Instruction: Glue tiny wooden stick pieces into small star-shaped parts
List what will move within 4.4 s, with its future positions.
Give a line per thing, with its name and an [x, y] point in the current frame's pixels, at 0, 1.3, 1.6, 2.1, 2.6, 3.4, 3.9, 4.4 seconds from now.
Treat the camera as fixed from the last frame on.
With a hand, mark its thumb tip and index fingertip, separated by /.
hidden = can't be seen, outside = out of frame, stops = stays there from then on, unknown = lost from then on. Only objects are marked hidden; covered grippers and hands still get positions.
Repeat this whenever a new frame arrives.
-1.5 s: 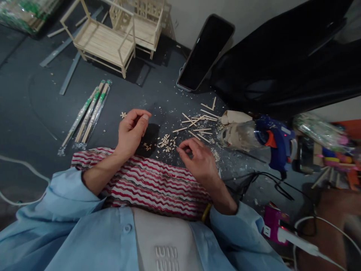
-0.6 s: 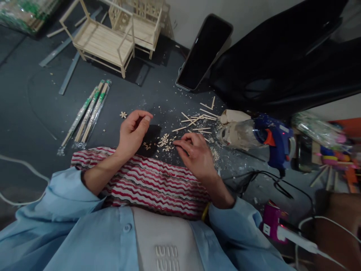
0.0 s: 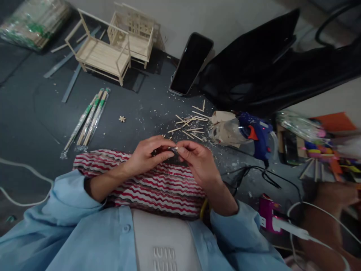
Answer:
tiny wooden star part: [171, 148] [172, 167] [174, 176] [171, 167] [170, 164] [176, 179] [179, 177] [175, 172]
left hand: [172, 152]/[175, 147] [172, 176]/[167, 165] [175, 182]/[169, 171] [172, 168]/[169, 162] [175, 166]/[173, 158] [178, 181]/[174, 171] [180, 178]/[177, 171] [177, 176]/[176, 168]
right hand: [177, 147]/[175, 147] [225, 182]/[214, 188] [175, 180]/[176, 167] [210, 184]/[202, 185] [277, 219]/[255, 218] [178, 184]/[184, 167] [182, 180]/[178, 177] [237, 189]/[231, 183]

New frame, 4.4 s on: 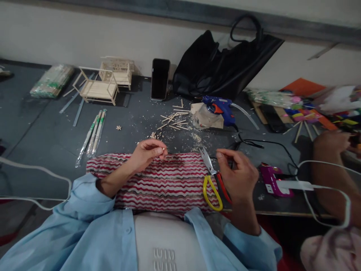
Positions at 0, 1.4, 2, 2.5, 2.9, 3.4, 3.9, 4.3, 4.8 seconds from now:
blue hot glue gun: [221, 106] [221, 106] [221, 106] [221, 106] [221, 106] [221, 106] [221, 106] [226, 114] [193, 139]
tiny wooden star part: [164, 149] [161, 149] [168, 157] [168, 156] [169, 156] [168, 154] [160, 146] [154, 140] [154, 136]
left hand: [164, 150]/[165, 148] [161, 149]/[162, 148] [167, 158]/[166, 155] [169, 158]/[169, 156] [170, 157]/[170, 155] [170, 154]/[168, 154] [161, 147]/[160, 145] [152, 141]/[152, 140] [154, 136]/[153, 134]
right hand: [218, 153]/[214, 151] [224, 164]/[231, 153] [176, 164]/[170, 155] [171, 157]/[166, 154] [172, 157]/[168, 155] [172, 155]/[166, 150] [237, 109]/[234, 124] [219, 129]/[215, 121] [190, 143]/[185, 132]

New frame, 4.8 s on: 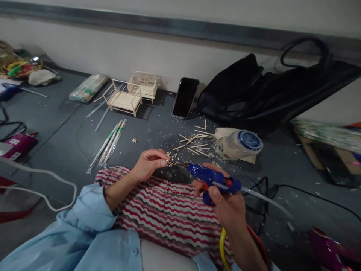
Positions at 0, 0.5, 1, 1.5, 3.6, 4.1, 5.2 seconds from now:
blue hot glue gun: [214, 179] [208, 181] [208, 181] [207, 181] [254, 141] [256, 144] [256, 144]
tiny wooden star part: [168, 162] [170, 166] [170, 167] [171, 166] [167, 157] [166, 154] [170, 161]
right hand: [210, 184]/[205, 165] [203, 186]/[202, 168] [202, 187]/[202, 170] [202, 186]/[202, 170] [262, 143]/[271, 150] [188, 165]/[182, 163] [176, 175]/[177, 175]

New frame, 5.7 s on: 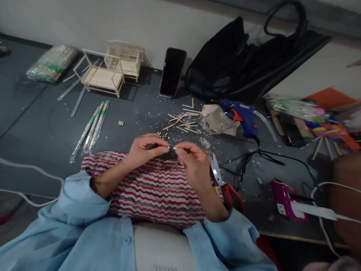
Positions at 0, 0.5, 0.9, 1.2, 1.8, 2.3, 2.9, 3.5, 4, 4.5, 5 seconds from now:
tiny wooden star part: [169, 148] [170, 149] [170, 149] [171, 150] [170, 150] [170, 150] [171, 150] [171, 150] [171, 150] [171, 149] [164, 139]
left hand: [169, 150]/[170, 147] [170, 151]/[171, 149] [171, 152]/[171, 149] [171, 152]/[172, 149] [171, 154]/[172, 150] [171, 153]/[172, 150] [171, 153]/[173, 150] [171, 153]/[173, 150] [171, 153]/[173, 150] [171, 153]/[172, 149] [163, 140]/[163, 138]

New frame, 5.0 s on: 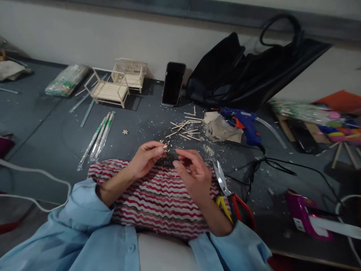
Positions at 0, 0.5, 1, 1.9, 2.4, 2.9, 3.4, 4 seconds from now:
tiny wooden star part: [165, 148] [166, 149] [171, 153] [173, 158] stops
left hand: [164, 149]/[164, 146] [165, 150]/[165, 147] [169, 154]/[168, 157] [173, 159]/[172, 159] [171, 158]/[169, 155] [171, 159]/[170, 159] stops
right hand: [176, 160]/[174, 150] [171, 164]/[169, 145] [176, 158]/[175, 153] [177, 158]/[174, 156] [177, 160]/[175, 155] [177, 159]/[174, 157] stops

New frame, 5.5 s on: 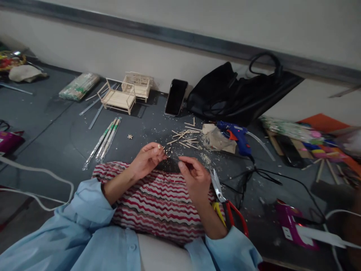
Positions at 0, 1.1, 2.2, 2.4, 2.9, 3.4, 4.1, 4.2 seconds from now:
blue hot glue gun: [236, 134] [237, 133] [190, 153] [189, 154] [188, 154] [188, 154] [244, 132] [241, 130]
tiny wooden star part: [160, 149] [154, 142] [158, 142] [159, 143] [159, 144] [159, 145] [162, 148] [165, 148]
left hand: [161, 149]/[159, 151] [155, 143]/[155, 145] [158, 143]/[157, 145] [159, 143]/[158, 146] [160, 144]/[159, 146] [159, 144]/[159, 146] [163, 150]/[161, 149] [166, 150]/[164, 150]
right hand: [180, 162]/[178, 157] [249, 139]/[248, 147] [183, 162]/[180, 165] [183, 161]/[180, 165] [182, 162]/[178, 163] [183, 161]/[179, 166] [234, 134]/[237, 136] [234, 129]/[235, 131]

